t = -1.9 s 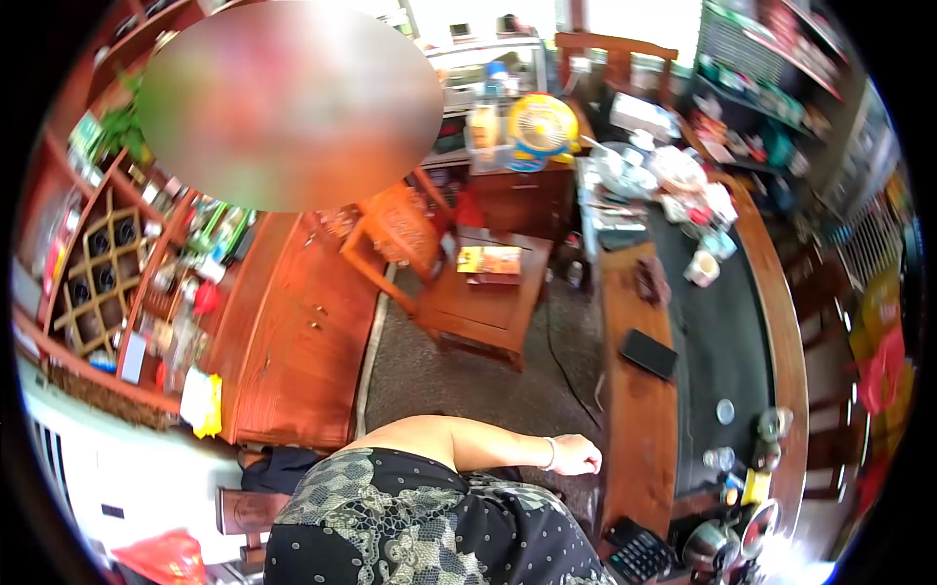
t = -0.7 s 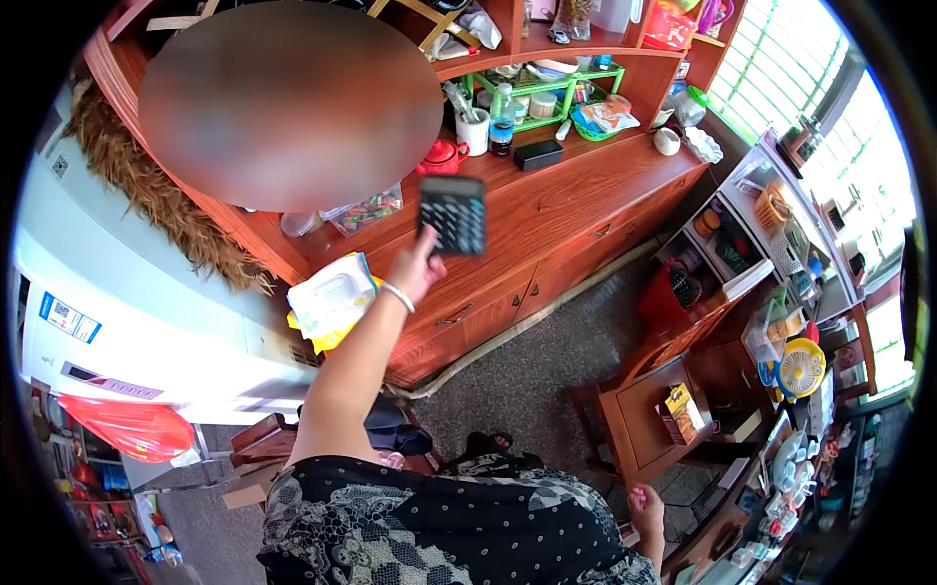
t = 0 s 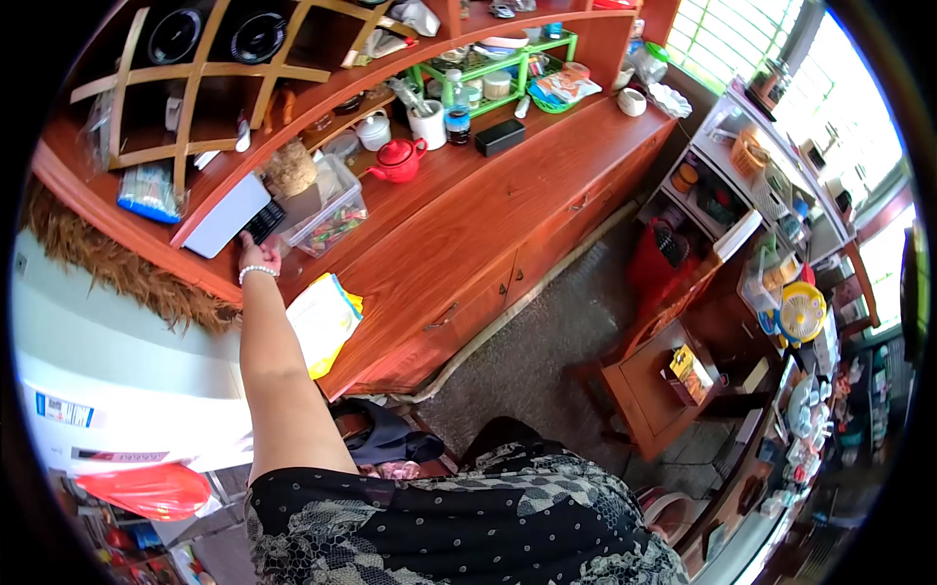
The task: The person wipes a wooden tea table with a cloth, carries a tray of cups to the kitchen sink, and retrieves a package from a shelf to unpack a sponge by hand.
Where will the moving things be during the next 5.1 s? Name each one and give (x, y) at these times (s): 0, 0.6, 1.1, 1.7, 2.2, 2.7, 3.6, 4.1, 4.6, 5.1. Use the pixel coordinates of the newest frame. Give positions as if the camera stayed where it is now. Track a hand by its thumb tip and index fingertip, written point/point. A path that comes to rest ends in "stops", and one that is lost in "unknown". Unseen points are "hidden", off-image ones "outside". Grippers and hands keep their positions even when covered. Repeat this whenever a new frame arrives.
red cloth: hidden hidden outside outside outside outside (819, 457) (798, 499) (735, 573) outside
brown cloth: (752, 494) (752, 494) (752, 494) (752, 494) (752, 494) (752, 494) (758, 491) (762, 489) (732, 523) hidden
black smartphone: (714, 541) (714, 541) (714, 541) (714, 541) (715, 545) (721, 540) (750, 484) (774, 469) (746, 519) (701, 567)
left hand: (241, 230)/(257, 237) (288, 229)/(282, 232) (614, 350)/(617, 359) (688, 512)/(687, 512) (712, 544)/(728, 530) (725, 535)/(730, 525) (755, 483)/(753, 479) (774, 475)/(773, 472) (747, 522)/(744, 517) (703, 571)/(698, 565)
right hand: (642, 526)/(645, 521) (620, 529)/(623, 527) (610, 561)/(612, 557) outside outside outside (782, 458)/(786, 455) (748, 508)/(754, 502) (689, 565)/(698, 567) outside

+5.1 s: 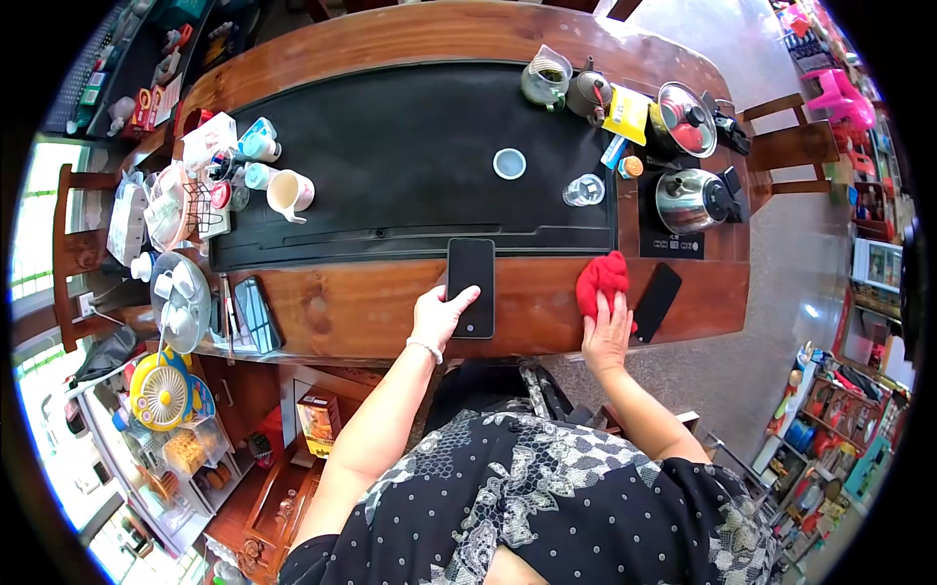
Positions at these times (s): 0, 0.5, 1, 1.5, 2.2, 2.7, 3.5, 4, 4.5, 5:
red cloth: (602, 284) (601, 303) (562, 297) (663, 335) (748, 286) (721, 330) (519, 352) (471, 350) (326, 370) (179, 321)
brown cloth: hidden hidden hidden (376, 340) (521, 392) (479, 365) (440, 317) (494, 286) (410, 299) (254, 311)
black smartphone: (470, 288) (455, 298) (427, 312) stops
dark green-black smartphone: (258, 314) (258, 314) (258, 314) (258, 314) (258, 314) (258, 314) (258, 314) (258, 314) (254, 309) (265, 378)
left hand: (475, 290)/(471, 294) (455, 299)/(446, 316) (428, 321)/(405, 340) (386, 363)/(375, 362) (538, 377)/(527, 359) (457, 358)/(472, 346) (409, 325)/(425, 321) (304, 315)/(295, 310) (267, 334)/(244, 336) (265, 404)/(264, 387)
right hand: (586, 318)/(601, 291) (581, 330)/(595, 287) (531, 317)/(515, 295) (610, 344)/(609, 323) (726, 267)/(736, 253) (717, 326)/(729, 327) (538, 304)/(533, 289) (523, 302)/(524, 267) (423, 339)/(420, 293) (260, 318)/(240, 284)

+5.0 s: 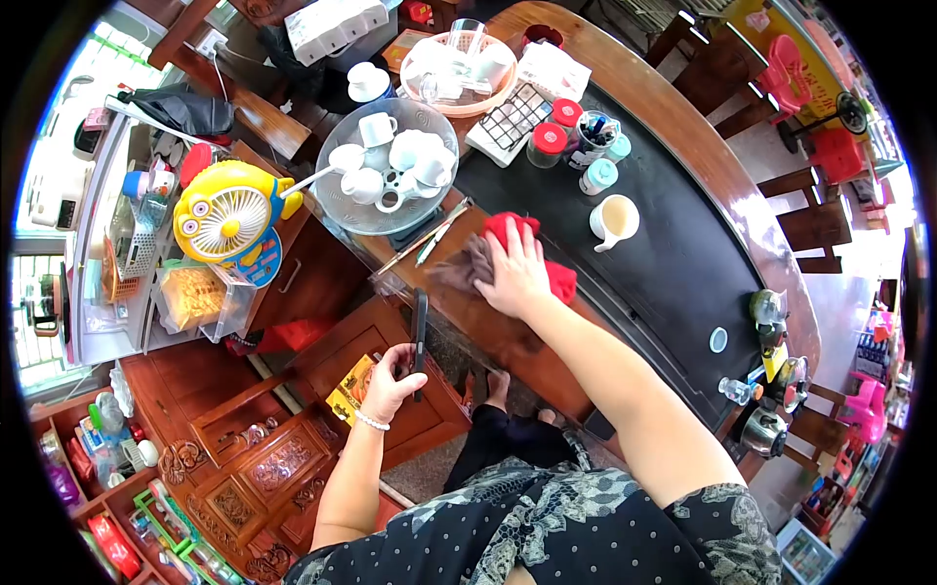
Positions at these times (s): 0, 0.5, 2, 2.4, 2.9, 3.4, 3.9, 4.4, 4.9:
red cloth: (527, 252) (530, 308) (706, 512) (688, 517) (662, 532) (625, 551) (635, 541) (632, 564) (647, 540)
brown cloth: (467, 265) (484, 344) (725, 492) (712, 508) (666, 518) (641, 527) (655, 512) (646, 533) (660, 531)
black smartphone: (599, 426) (599, 426) (698, 451) (703, 456) stops
dark green-black smartphone: (420, 336) (433, 291) (613, 405) stops
white mug: (615, 219) (615, 219) (615, 219) (615, 219) (615, 219) (608, 216) (697, 379) (721, 421) (733, 417)
left hand: (425, 376)/(418, 348) (445, 330)/(433, 310) (696, 472)/(700, 450) (696, 466)/(700, 445) (699, 427)/(697, 409) (609, 222)/(598, 237) (693, 364)/(688, 358) (723, 411)/(749, 399) (740, 408)/(745, 398)
right hand: (483, 284)/(492, 234) (507, 354)/(491, 321) (726, 502)/(733, 500) (707, 519)/(705, 526) (666, 533)/(663, 528) (646, 536)/(649, 530) (658, 525)/(664, 521) (648, 544)/(653, 540) (661, 543)/(665, 536)

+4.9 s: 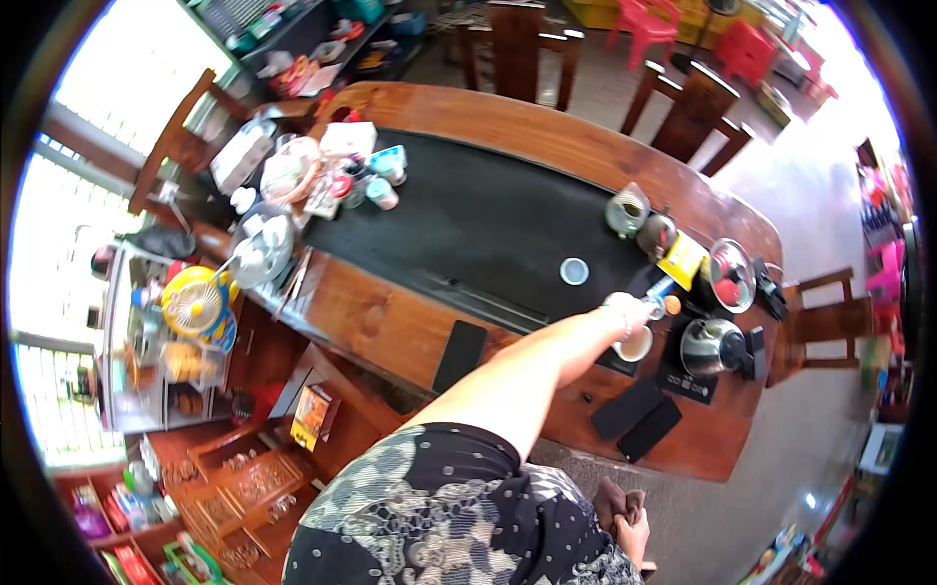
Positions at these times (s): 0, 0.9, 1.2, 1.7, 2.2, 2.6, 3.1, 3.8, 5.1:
red cloth: (551, 508) (494, 395) (382, 358) (352, 286) (331, 323) (300, 299) (302, 301) hidden outside
brown cloth: (616, 505) (488, 337) (366, 311) (332, 304) (302, 304) (280, 289) (285, 290) (333, 362) outside
white mug: (632, 342) (363, 328) (274, 340) (266, 381) (276, 394) (274, 395) (277, 402) (267, 378) (684, 488)
small clear glass: (651, 307) (350, 303) (263, 326) (258, 374) (268, 388) (267, 390) (269, 400) (261, 365) (701, 458)
round glass tray of white cups: (262, 244) (262, 244) (262, 244) (262, 244) (262, 244) (262, 245) (272, 244) (308, 278) outside
left hand: (633, 328)/(641, 316) (349, 321)/(352, 317) (264, 335)/(266, 331) (259, 379)/(260, 375) (269, 393)/(270, 390) (267, 395)/(268, 393) (270, 403)/(272, 401) (261, 373)/(263, 370) (698, 476)/(699, 474)
right hand: (619, 518)/(631, 510) (494, 355)/(499, 324) (368, 323)/(372, 308) (348, 302)/(342, 282) (305, 300)/(303, 279) (266, 257)/(276, 274) (278, 269)/(281, 275) (329, 320)/(332, 320) outside

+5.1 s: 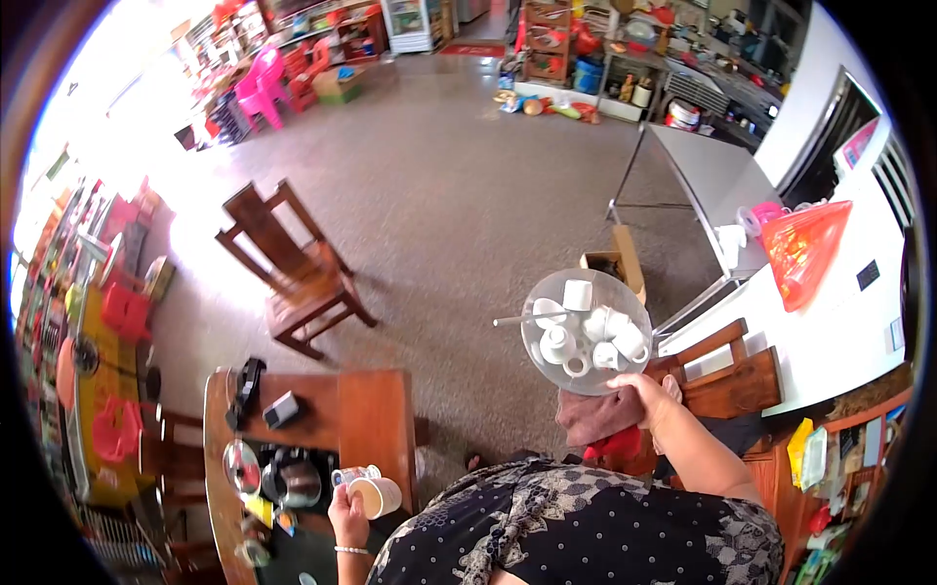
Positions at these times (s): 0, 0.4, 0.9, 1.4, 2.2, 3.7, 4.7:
red cloth: (615, 446) (630, 343) (616, 194) (616, 141) (659, 94) (660, 77) (649, 70)
brown cloth: (594, 415) (617, 309) (607, 174) (615, 126) (657, 86) (655, 71) (646, 65)
white mug: (375, 497) (410, 286) (447, 166) (518, 80) (586, 58) (627, 47) (635, 43)
small clear glass: (353, 477) (400, 262) (441, 154) (517, 73) (585, 55) (622, 43) (632, 40)
round glass tray of white cups: (586, 331) (621, 229) (610, 124) (625, 97) (663, 69) (657, 56) (656, 57)
left hand: (356, 491)/(358, 485) (397, 275)/(395, 274) (440, 153)/(438, 155) (516, 74)/(514, 76) (584, 55)/(582, 56) (624, 43)/(622, 44) (633, 40)/(631, 40)
right hand: (612, 382)/(601, 382) (637, 270)/(629, 274) (622, 142)/(616, 149) (626, 107)/(621, 114) (663, 73)/(660, 80) (659, 62)/(658, 64) (651, 53)/(647, 57)

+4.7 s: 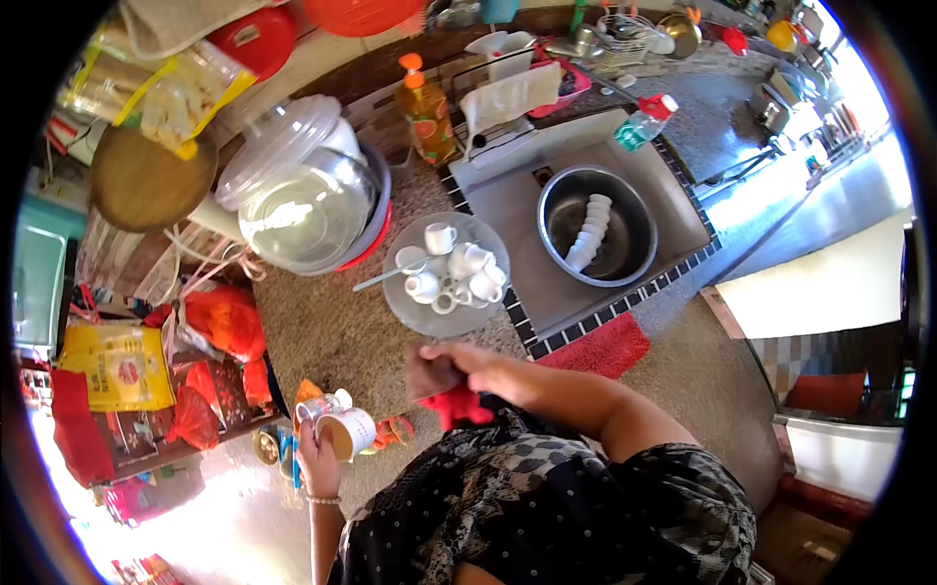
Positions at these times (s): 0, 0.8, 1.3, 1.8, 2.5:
red cloth: (455, 405) (413, 387) stops
brown cloth: (430, 373) (378, 353) stops
white mug: (346, 433) (612, 257) hidden hidden hidden
small clear glass: (321, 408) (595, 230) hidden hidden hidden
left hand: (325, 427)/(321, 417) (598, 247)/(595, 242) (618, 252)/(613, 255) (632, 256)/(628, 242) outside/(485, 584)
right hand: (422, 346)/(417, 355) (667, 254)/(659, 258) (713, 299)/(707, 303) (689, 286)/(689, 291) (501, 429)/(515, 418)

